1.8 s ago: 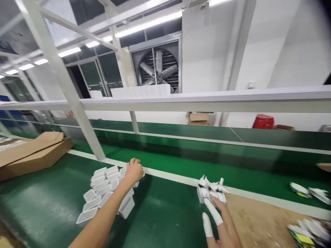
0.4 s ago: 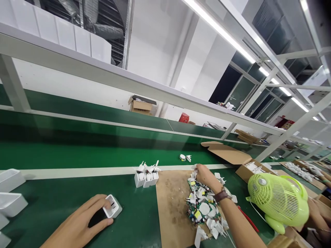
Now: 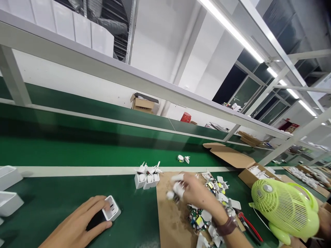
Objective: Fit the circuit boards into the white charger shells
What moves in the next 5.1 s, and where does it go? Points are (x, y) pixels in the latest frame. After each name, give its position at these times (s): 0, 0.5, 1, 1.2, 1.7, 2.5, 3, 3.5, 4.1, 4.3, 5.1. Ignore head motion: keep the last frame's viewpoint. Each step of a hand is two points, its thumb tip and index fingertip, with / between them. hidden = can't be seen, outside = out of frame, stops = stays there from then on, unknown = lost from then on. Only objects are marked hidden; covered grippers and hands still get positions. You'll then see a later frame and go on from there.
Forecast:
white charger shell: (111, 209) (108, 212) (111, 211) (113, 209) (110, 206) (112, 211) (117, 211) (119, 211) stops
green circuit board with plug cap: (178, 189) (126, 231) (126, 231) (126, 231) (122, 224) (135, 197) (132, 199) (136, 197) (134, 198) (134, 198) (121, 207)
green circuit board with plug cap: (181, 158) (175, 159) (183, 189) (185, 196) stops
left hand: (106, 219)/(110, 207) (104, 224)/(108, 215) (111, 223)/(110, 217) (109, 220)/(116, 197) (105, 223)/(109, 188) (109, 223)/(118, 199) (106, 224)/(123, 195) (108, 224)/(126, 196) (111, 226)/(127, 198) (113, 224)/(127, 197) (120, 230)/(126, 197)
right hand: (179, 187)/(171, 182) (171, 162)/(172, 157) (184, 199)/(174, 188) (158, 235)/(140, 222) (140, 237)/(127, 215) (142, 216)/(141, 193) (138, 223)/(137, 194) (140, 224)/(139, 190) (140, 222)/(138, 191) (140, 222)/(138, 192) (129, 222)/(119, 211)

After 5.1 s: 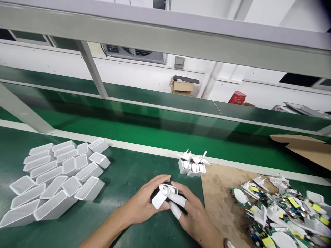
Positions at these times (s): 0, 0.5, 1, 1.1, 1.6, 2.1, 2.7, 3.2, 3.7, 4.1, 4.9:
white charger shell: (170, 192) (166, 192) (170, 189) (169, 189) (168, 190) (171, 196) (163, 174) (178, 168) (178, 168) (178, 168) (172, 162)
green circuit board with plug cap: (170, 192) (166, 191) hidden hidden hidden hidden (164, 174) (178, 164) (178, 164) (178, 164) hidden
green circuit board with plug cap: (239, 196) (239, 196) (239, 196) (239, 196) (239, 196) (239, 196) (239, 196) (239, 196) (239, 196) (237, 193) (186, 209)
row of white chargers: (192, 166) (192, 166) (192, 166) (192, 166) (192, 166) (192, 166) (192, 166) (192, 166) (192, 166) (192, 166) (181, 160)
white charger shell: (99, 145) (99, 145) (99, 145) (99, 145) (99, 145) (99, 145) (99, 145) (99, 145) (113, 141) (157, 178) (156, 191)
left hand: (169, 206)/(171, 178) (169, 217)/(165, 170) (165, 194)/(167, 192) (165, 195)/(166, 194) (168, 208)/(166, 184) (171, 205)/(166, 179) (163, 180)/(161, 159) (152, 169)/(152, 154) (123, 136)/(118, 144) (160, 189)/(161, 187) (180, 174)/(173, 144)
right hand: (176, 202)/(167, 191) (175, 202)/(165, 192) (176, 202)/(169, 187) (175, 202)/(170, 188) (173, 199)/(167, 186) (177, 190)/(166, 189) (176, 204)/(170, 190) unknown

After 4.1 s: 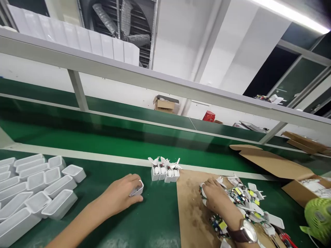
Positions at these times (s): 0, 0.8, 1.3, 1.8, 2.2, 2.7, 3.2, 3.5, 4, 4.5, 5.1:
green circuit board with plug cap: (204, 193) (162, 213) (162, 213) (162, 213) (163, 215) (164, 218) (161, 193) (161, 194) (162, 184) (155, 193) (151, 193)
row of white chargers: (165, 172) (161, 170) (147, 170) (139, 159) (132, 139) (122, 139) stops
white charger shell: (137, 189) (135, 199) (135, 199) (135, 199) (135, 199) (135, 200) (142, 193) (143, 192) (141, 198) (143, 191) (144, 193)
left hand: (139, 195)/(140, 194) (158, 181)/(153, 154) (155, 180)/(141, 149) (148, 162)/(138, 139) (148, 137)/(132, 125) (129, 218)/(145, 188) (143, 204)/(150, 179) (143, 208)/(146, 175) (147, 209)/(144, 170) (141, 199)/(148, 179) (142, 197)/(150, 181)
right hand: (209, 199)/(203, 192) (167, 176)/(171, 174) (157, 184)/(160, 171) (162, 185)/(163, 173) (163, 190)/(164, 174) (164, 236)/(159, 204) (162, 208)/(161, 185) (167, 202)/(162, 183) (167, 191)/(166, 174) (163, 197)/(163, 178) (160, 203)/(156, 182)

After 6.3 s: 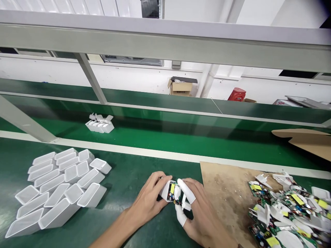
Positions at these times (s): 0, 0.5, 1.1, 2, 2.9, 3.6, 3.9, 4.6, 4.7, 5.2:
green circuit board with plug cap: (174, 192) (174, 192) (172, 188) (173, 189) hidden (172, 184) (186, 169) (196, 170) stops
white charger shell: (167, 191) (172, 191) (171, 188) (172, 189) (176, 198) (170, 183) (185, 169) (195, 172) stops
white charger shell: (92, 196) (92, 196) (92, 196) (92, 196) (92, 196) (92, 196) (92, 196) (89, 198) (105, 194) (167, 182)
left hand: (167, 193)/(173, 178) (168, 196)/(174, 178) (171, 201)/(165, 168) (162, 183)/(164, 170) (179, 210)/(166, 180) (169, 187)/(165, 165) (185, 177)/(181, 153) (92, 199)/(83, 207) (106, 200)/(101, 209) (173, 195)/(171, 181)
right hand: (185, 203)/(177, 181) (191, 192)/(183, 185) (181, 200)/(170, 190) (178, 197)/(168, 186) (180, 192)/(172, 189) (178, 199)/(175, 186) (170, 214)/(165, 210) (170, 225)/(155, 220) (172, 230)/(154, 225) (283, 230)/(280, 207)

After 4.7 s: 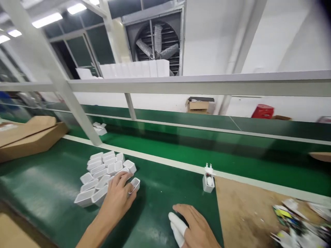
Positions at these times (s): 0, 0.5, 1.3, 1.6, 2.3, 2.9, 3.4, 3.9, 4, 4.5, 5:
white charger shell: (134, 185) (182, 186) (171, 181) (166, 178) (169, 179) (169, 179) (169, 180) (169, 180) (170, 180) (170, 182) (176, 191)
green circuit board with plug cap: hidden outside (207, 199) (184, 208) (184, 208) (178, 215) (178, 230) (178, 230) (178, 230) (185, 187) (188, 189)
left hand: (136, 187)/(132, 195) (186, 197)/(185, 185) (173, 187)/(172, 172) (167, 184)/(166, 166) (170, 186)/(169, 167) (170, 186)/(169, 168) (170, 188)/(169, 169) (171, 188)/(170, 169) (171, 188)/(170, 169) (168, 191)/(169, 167) (177, 201)/(179, 183)
right hand: (184, 222)/(169, 208) (302, 247)/(295, 220) (204, 198)/(192, 188) (194, 197)/(197, 203) (185, 216)/(184, 186) (188, 228)/(183, 201) (199, 215)/(187, 215) (192, 229)/(189, 212) (191, 246)/(187, 216) (196, 198)/(189, 180) (199, 200)/(194, 180)

